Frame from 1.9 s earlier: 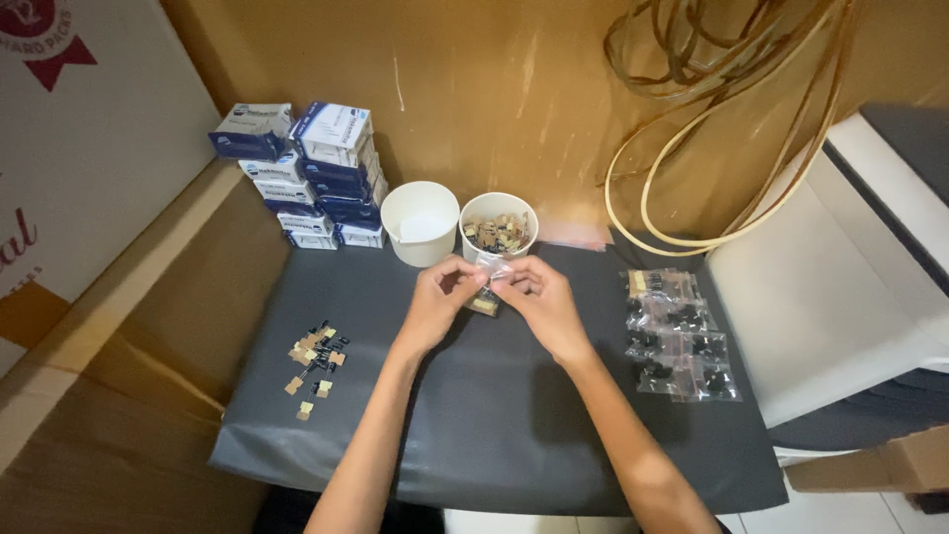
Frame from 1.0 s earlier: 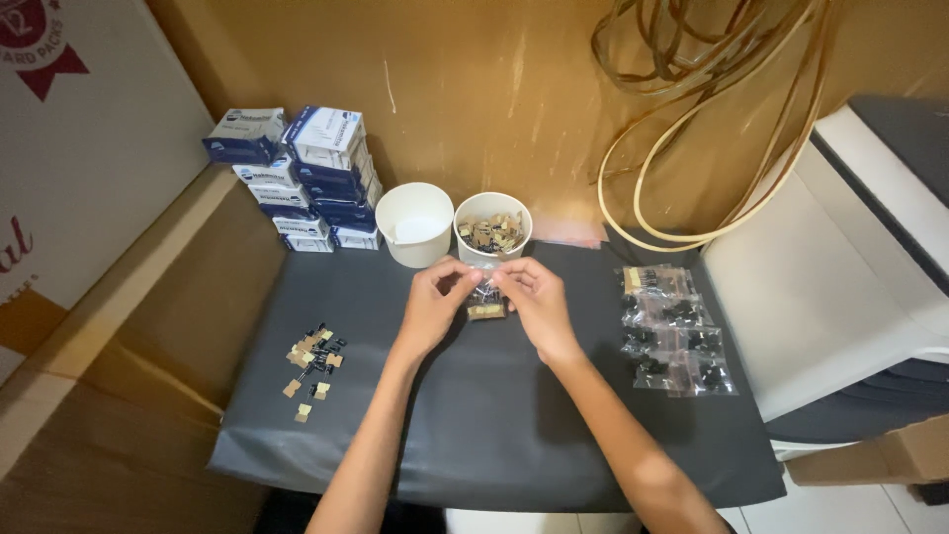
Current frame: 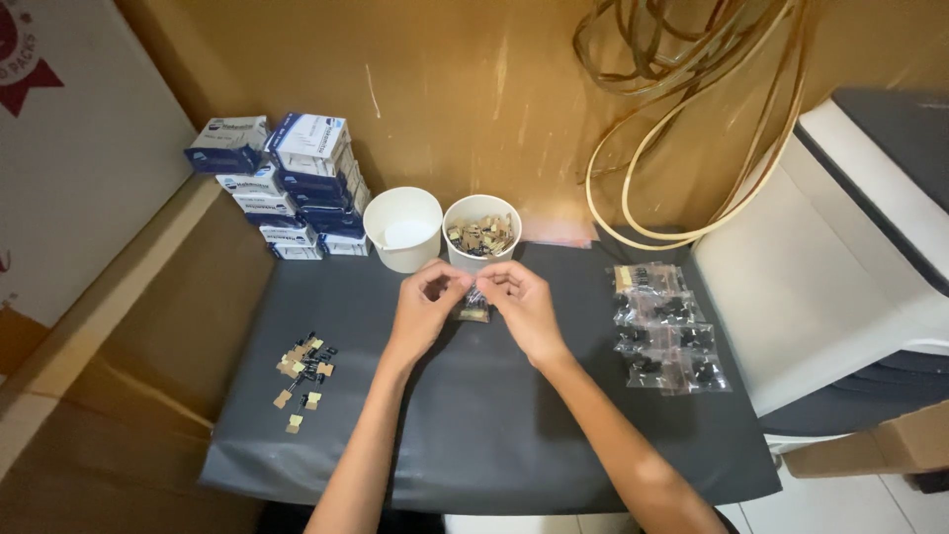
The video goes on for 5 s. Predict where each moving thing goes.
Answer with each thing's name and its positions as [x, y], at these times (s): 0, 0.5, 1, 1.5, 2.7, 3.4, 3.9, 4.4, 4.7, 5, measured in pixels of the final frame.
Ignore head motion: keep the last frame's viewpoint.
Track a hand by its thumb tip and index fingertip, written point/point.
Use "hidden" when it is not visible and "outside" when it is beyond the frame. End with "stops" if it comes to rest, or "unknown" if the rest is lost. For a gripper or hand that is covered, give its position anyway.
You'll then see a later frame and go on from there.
clear zip bag filled with small gold and black parts: [473, 301] [474, 314] [484, 304] [476, 289] [519, 280] [643, 311] [641, 310] [651, 309] stops
left hand: [473, 281]/[473, 283] [475, 290]/[473, 293] [486, 300]/[484, 285] [473, 295]/[473, 289] [503, 279]/[499, 262] [632, 308]/[629, 293] [622, 308]/[616, 304] [416, 296]/[418, 296] [303, 339]/[304, 331] [307, 346]/[306, 346]
right hand: [477, 282]/[478, 274] [479, 287]/[480, 285] [495, 278]/[495, 273] [503, 279]/[501, 270] [541, 279]/[541, 274] [671, 309]/[674, 311] [667, 305]/[690, 292] [452, 307]/[453, 299] [341, 354]/[334, 333] [336, 352]/[335, 342]

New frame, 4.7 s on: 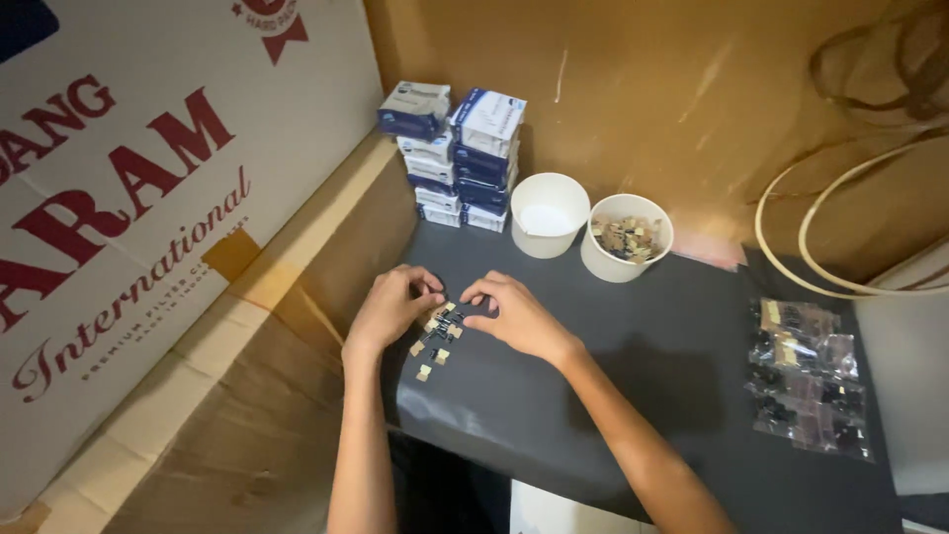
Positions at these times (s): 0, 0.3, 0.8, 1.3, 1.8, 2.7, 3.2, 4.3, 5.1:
small gold and black part: hidden hidden [460, 305] [519, 314] [604, 351] [596, 345] [596, 345] [596, 345] hidden
small gold and black part: hidden hidden hidden hidden hidden hidden hidden [437, 351] [567, 334]
left hand: [439, 301]/[440, 293] [439, 307]/[437, 307] [447, 295]/[443, 296] [507, 317]/[504, 313] [588, 345]/[587, 347] [574, 327]/[581, 324] [435, 313]/[425, 284] [414, 297]/[438, 284] [572, 348]/[569, 337]
right hand: [470, 322]/[466, 301] [464, 319]/[464, 309] [468, 312]/[467, 305] [529, 323]/[527, 315] [617, 364]/[617, 360] [599, 353]/[608, 333] [472, 330]/[453, 298] [452, 345]/[445, 340] [583, 341]/[584, 331]

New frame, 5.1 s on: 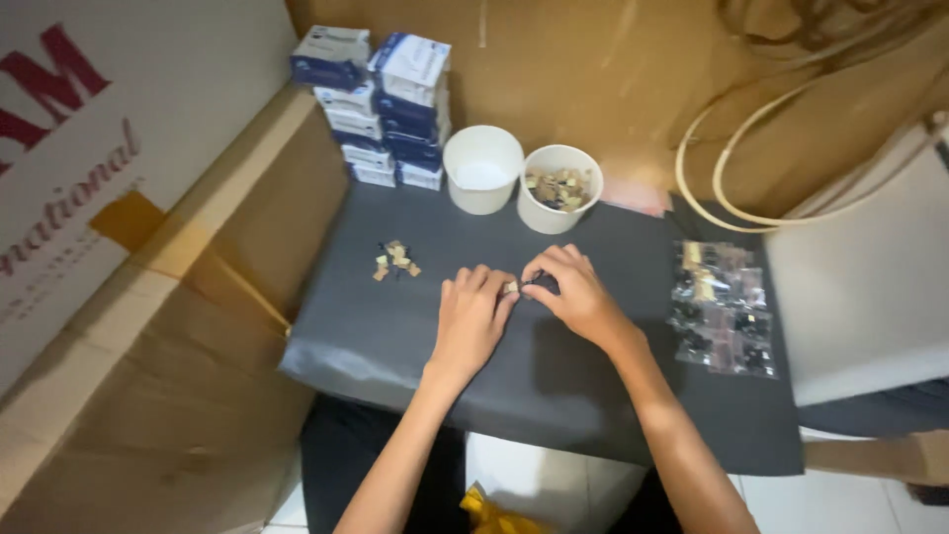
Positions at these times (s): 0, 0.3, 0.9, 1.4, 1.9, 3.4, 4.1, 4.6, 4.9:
small gold and black part: [512, 286] [529, 304] stops
small gold and black part: hidden hidden hidden hidden [404, 260] [512, 267] [547, 284] stops
small gold and black part: hidden hidden hidden hidden [385, 265] [495, 263] [524, 277] stops
left hand: [517, 300]/[513, 289] [518, 288]/[518, 291] [517, 294]/[516, 294] [450, 275]/[451, 268] [400, 285]/[385, 280] [488, 279]/[478, 278] [513, 293]/[505, 295] stops
right hand: [528, 293]/[528, 282] [555, 274]/[552, 266] [554, 283]/[545, 280] [482, 268]/[475, 260] [406, 272]/[399, 259] [521, 265]/[514, 258] [560, 283]/[553, 283] [554, 289]/[550, 285] [544, 292]/[542, 285]

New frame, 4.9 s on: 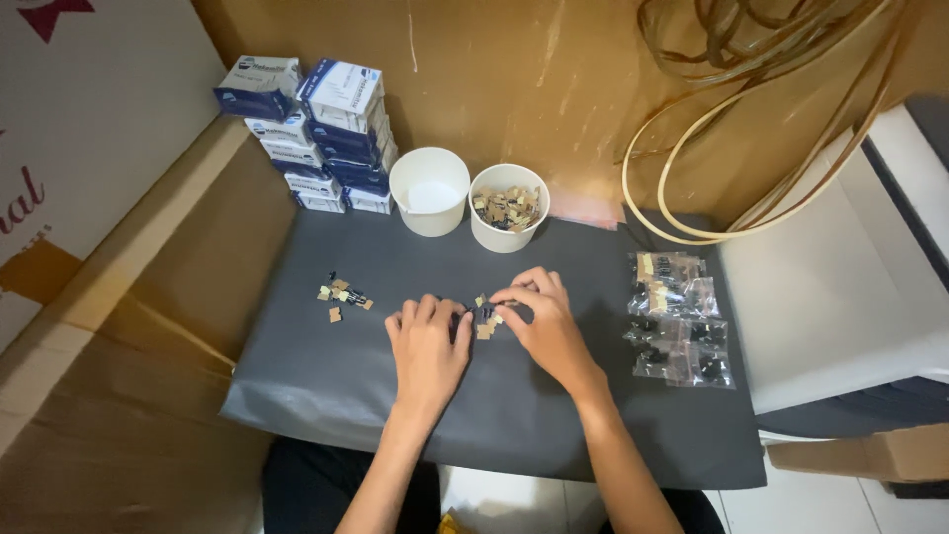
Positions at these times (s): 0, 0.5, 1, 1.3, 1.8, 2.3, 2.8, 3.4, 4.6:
small gold and black part: [335, 314] [335, 314] [332, 313] [331, 312] [388, 309] [451, 306] [483, 317] hidden hidden
small gold and black part: hidden hidden hidden [357, 293] [357, 295] [484, 286] [507, 305] hidden hidden
left hand: [468, 316]/[462, 320] [470, 318]/[462, 318] [351, 316]/[329, 289] [345, 325]/[318, 311] [319, 309]/[313, 317] [437, 313]/[442, 318] [479, 321]/[479, 316] [447, 316]/[453, 316] [337, 310]/[327, 311]
right hand: [499, 312]/[496, 306] [502, 309]/[500, 300] [385, 307]/[376, 290] [360, 307]/[356, 288] [365, 297]/[360, 293] [495, 296]/[494, 280] [517, 310]/[511, 302] [487, 304]/[484, 296] [371, 304]/[373, 296]

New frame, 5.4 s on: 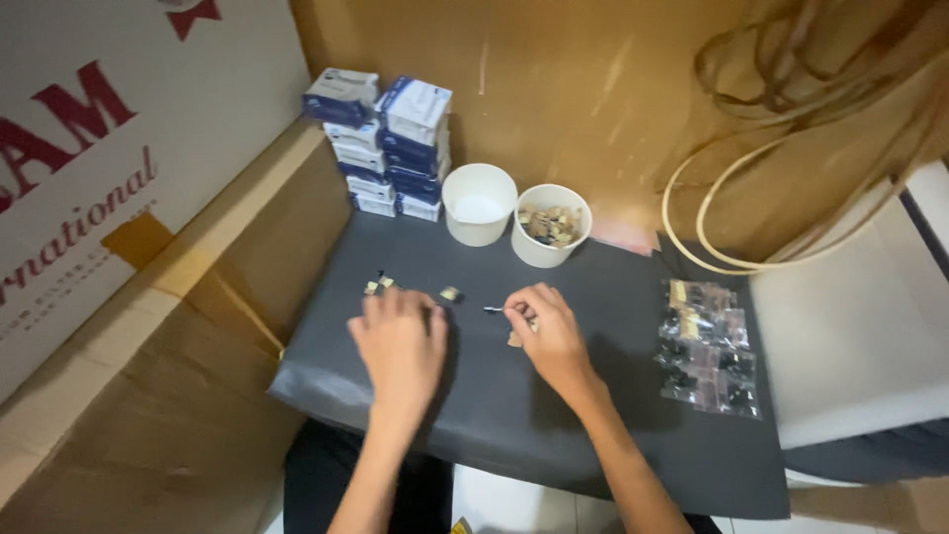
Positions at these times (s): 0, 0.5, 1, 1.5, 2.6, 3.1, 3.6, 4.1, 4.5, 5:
empty clear zip bag: hidden hidden hidden hidden [606, 237] [561, 280] [550, 284] [541, 288] [538, 288] [531, 281]
small gold and black part: [498, 310] [541, 320] hidden hidden hidden hidden hidden hidden hidden hidden
small gold and black part: [449, 295] [520, 312] hidden hidden hidden hidden hidden hidden hidden hidden
left hand: [437, 316]/[429, 315] [512, 330]/[501, 332] [532, 319]/[520, 320] [600, 283]/[592, 254] [577, 265]/[572, 267] [526, 276]/[524, 276] [538, 285]/[537, 261] [528, 271]/[518, 248] [533, 273]/[525, 277] [529, 278]/[522, 282]
right hand: [506, 311]/[508, 310] [544, 328]/[544, 322] [583, 290]/[584, 285] [617, 242]/[608, 230] [620, 233]/[623, 239] [584, 269]/[578, 278] [564, 277]/[564, 291] [553, 283]/[556, 293] [546, 284]/[551, 279] [545, 283]/[543, 270]

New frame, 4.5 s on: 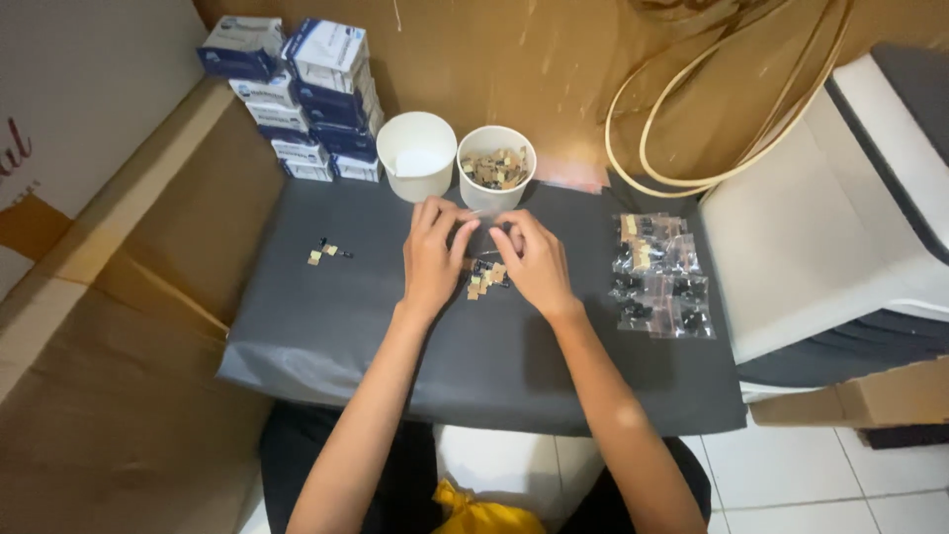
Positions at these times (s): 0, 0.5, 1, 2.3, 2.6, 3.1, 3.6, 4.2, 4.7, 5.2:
empty clear zip bag: [485, 237] [478, 231] [481, 230] [487, 227] [482, 228] [487, 226] [485, 208] [475, 220] [459, 210] [460, 215]
left hand: [478, 222]/[470, 227] [475, 229]/[469, 234] [480, 233]/[468, 237] [482, 237]/[476, 238] [490, 245]/[481, 211] [474, 223]/[475, 220] [491, 225]/[488, 194] [485, 241]/[480, 202] [462, 220]/[462, 199] [469, 225]/[460, 198]
right hand: [494, 232]/[498, 226] [493, 231]/[488, 218] [490, 231]/[488, 221] [480, 244]/[499, 188] [480, 244]/[499, 221] [500, 225]/[499, 222] [493, 228]/[491, 223] [484, 239]/[472, 228] [484, 241]/[482, 230] [478, 267]/[476, 256]

